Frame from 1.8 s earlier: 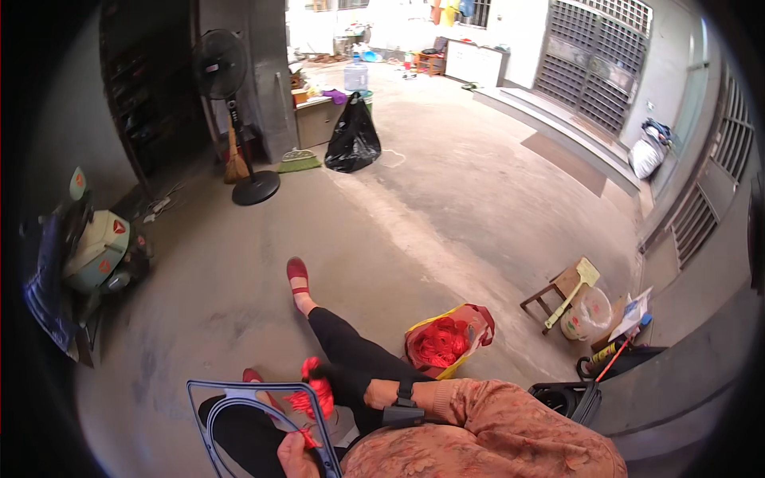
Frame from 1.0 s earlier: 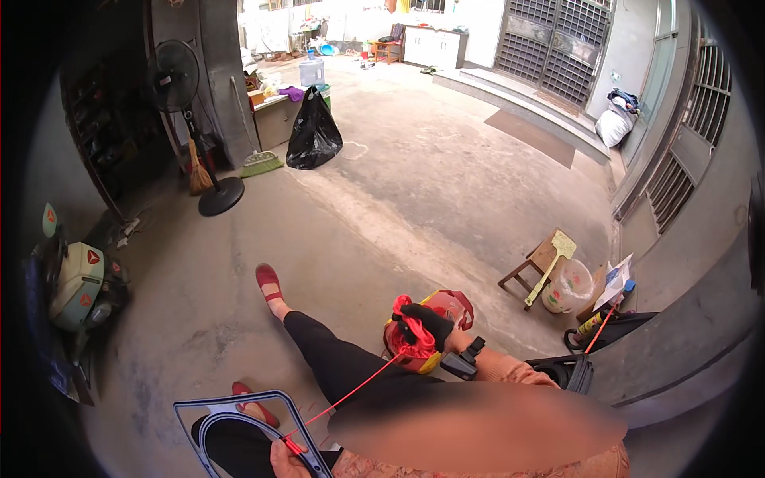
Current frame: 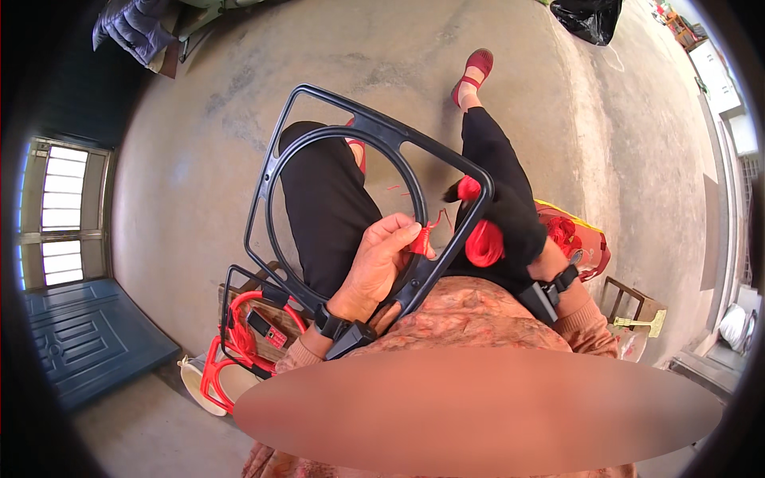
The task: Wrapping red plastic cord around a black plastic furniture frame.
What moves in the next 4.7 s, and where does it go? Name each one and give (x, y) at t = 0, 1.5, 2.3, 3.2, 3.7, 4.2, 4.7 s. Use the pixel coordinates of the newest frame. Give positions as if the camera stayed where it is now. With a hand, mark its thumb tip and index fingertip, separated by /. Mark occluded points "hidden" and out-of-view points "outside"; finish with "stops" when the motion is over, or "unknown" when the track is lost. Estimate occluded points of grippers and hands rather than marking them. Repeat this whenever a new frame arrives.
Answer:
bundle of red plastic cord: (480, 229) (536, 207) (502, 227) (391, 189) (455, 223) (517, 245) (491, 229)
left hand: (415, 226)/(417, 234) (421, 226)/(428, 235) (419, 221)/(425, 232) (432, 231)/(442, 240) (425, 228)/(437, 233) (426, 225)/(432, 229) (417, 220)/(421, 231)
right hand: (464, 204)/(455, 193) (575, 181)/(558, 173) (505, 237)/(492, 207) (474, 211)/(466, 191) (465, 191)/(441, 182) (501, 225)/(502, 206) (481, 209)/(479, 198)

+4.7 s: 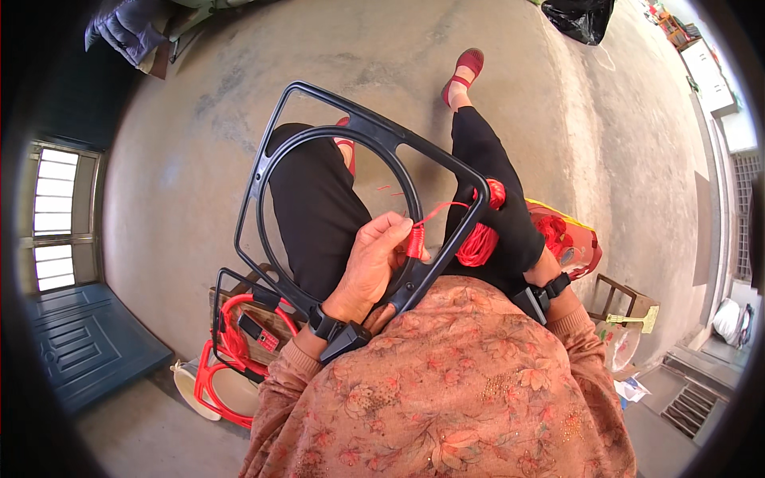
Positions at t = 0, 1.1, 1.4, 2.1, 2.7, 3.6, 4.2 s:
bundle of red plastic cord: (480, 229) (426, 237) (448, 228) (476, 231) (499, 238) (450, 166) (433, 235)
left hand: (406, 222)/(410, 233) (415, 230)/(428, 234) (416, 228)/(429, 237) (414, 224)/(418, 231) (413, 222)/(424, 231) (420, 228)/(431, 241) (424, 237)/(433, 231)
right hand: (469, 210)/(468, 199) (403, 144)/(398, 134) (429, 143)/(413, 136) (463, 221)/(458, 206) (499, 220)/(493, 205) (463, 162)/(468, 149) (436, 195)/(394, 185)

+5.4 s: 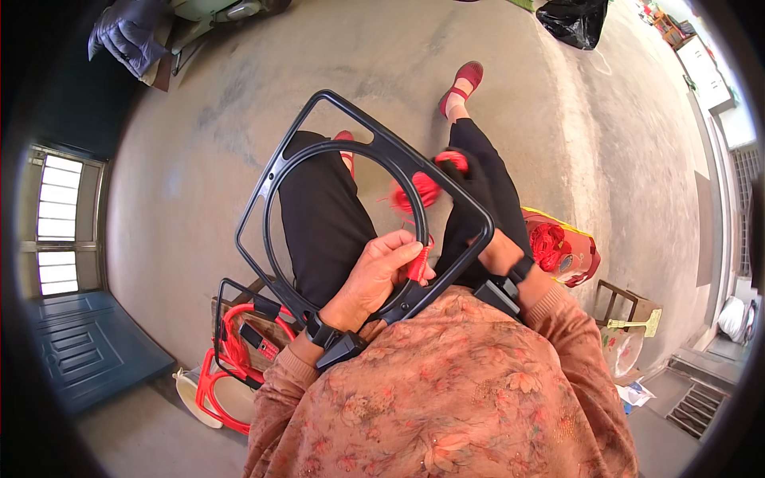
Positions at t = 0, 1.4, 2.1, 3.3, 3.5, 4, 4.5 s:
black plastic frame: (353, 215) (343, 221) (352, 216) (343, 218) (344, 217) (346, 217) (338, 224)
bundle of red plastic cord: (424, 185) (559, 224) (380, 221) (476, 219) (522, 209) (592, 239) (524, 218)
left hand: (415, 242)/(422, 251) (398, 232)/(407, 242) (414, 249)/(427, 253) (409, 237)/(415, 250) (407, 233)/(418, 244) (405, 228)/(415, 238) (397, 239)/(403, 245)
right hand: (454, 174)/(460, 158) (594, 215)/(578, 202) (426, 191)/(421, 172) (486, 211)/(484, 180) (529, 213)/(529, 184) (591, 224)/(584, 216) (517, 218)/(525, 198)

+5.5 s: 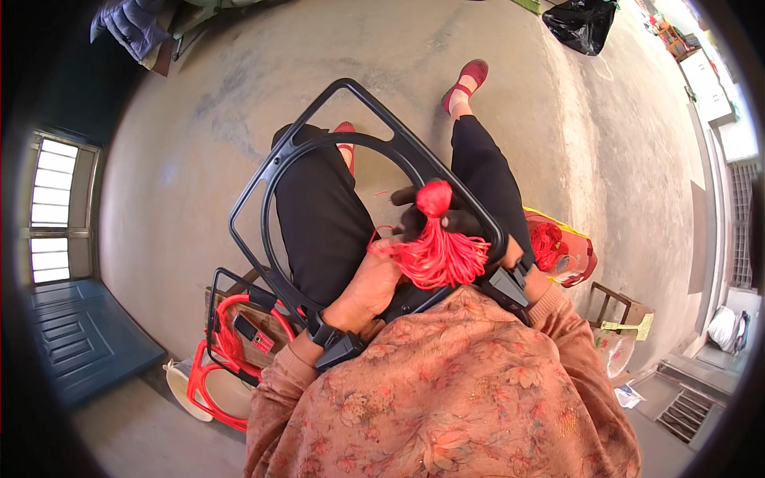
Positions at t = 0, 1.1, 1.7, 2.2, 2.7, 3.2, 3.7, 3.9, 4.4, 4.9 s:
bundle of red plastic cord: (439, 243) (528, 209) (430, 248) (513, 225) (546, 235) (395, 229) (448, 239) (443, 240) (470, 216) (513, 256)
left hand: (421, 246)/(428, 245) (417, 234)/(418, 246) (410, 244)/(419, 233) (416, 234)/(424, 244) (415, 228)/(420, 240) (418, 241)/(426, 242) (416, 237)/(422, 242) (419, 237)/(424, 242) (416, 236)/(418, 241) (422, 229)/(439, 232)
right hand: (448, 226)/(415, 198) (528, 194)/(534, 178) (447, 205)/(444, 179) (520, 223)/(515, 207) (561, 205)/(550, 195) (438, 221)/(425, 186) (454, 237)/(423, 204) (465, 241)/(451, 206) (478, 221)/(471, 209) (496, 244)/(505, 217)

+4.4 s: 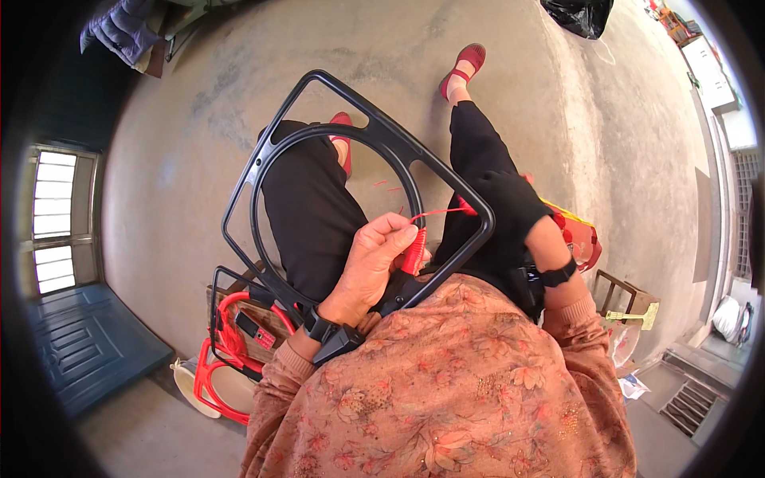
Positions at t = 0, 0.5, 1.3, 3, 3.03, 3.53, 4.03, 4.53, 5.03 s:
black plastic frame: (345, 202) (350, 197) (351, 203) (357, 206) (358, 206) (340, 209) (337, 211) (323, 224) (340, 215)
bundle of red plastic cord: (469, 207) (514, 249) (508, 260) (460, 237) (459, 237) (521, 228) (552, 222) (612, 244) (500, 236)
left hand: (411, 229)/(414, 234) (416, 222)/(435, 225) (434, 247)/(440, 245) (423, 246)/(430, 253) (423, 246)/(430, 254) (403, 229)/(412, 241) (393, 224)/(396, 233) (361, 217)/(364, 222) (377, 225)/(381, 231)
right hand: (477, 212)/(470, 199) (495, 236)/(505, 208) (489, 244)/(487, 232) (450, 174)/(389, 174) (447, 185)/(394, 179) (543, 203)/(527, 194) (575, 183)/(560, 178) (626, 219)/(620, 220) (478, 224)/(472, 201)

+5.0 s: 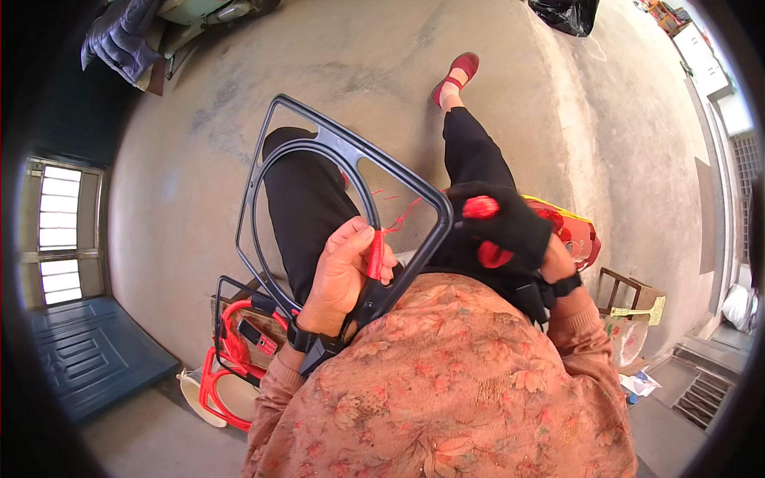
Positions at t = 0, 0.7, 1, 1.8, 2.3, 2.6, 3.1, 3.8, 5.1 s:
bundle of red plastic cord: (488, 233) (494, 244) (505, 225) (436, 233) (433, 235) (434, 234) (439, 219) (589, 242) (470, 213)
left hand: (365, 227)/(370, 232) (362, 228)/(365, 235) (386, 230)/(392, 238) (405, 242)/(414, 250) (403, 237)/(409, 249) (401, 237)/(408, 244) (396, 235)/(402, 244) (388, 230)/(394, 241) (395, 232)/(396, 244)
right hand: (465, 222)/(458, 200) (490, 217)/(491, 206) (493, 196)/(493, 183) (417, 200)/(391, 187) (435, 232)/(425, 197) (447, 195)/(423, 181) (455, 194)/(435, 188) (605, 210)/(594, 210) (467, 190)/(471, 168)

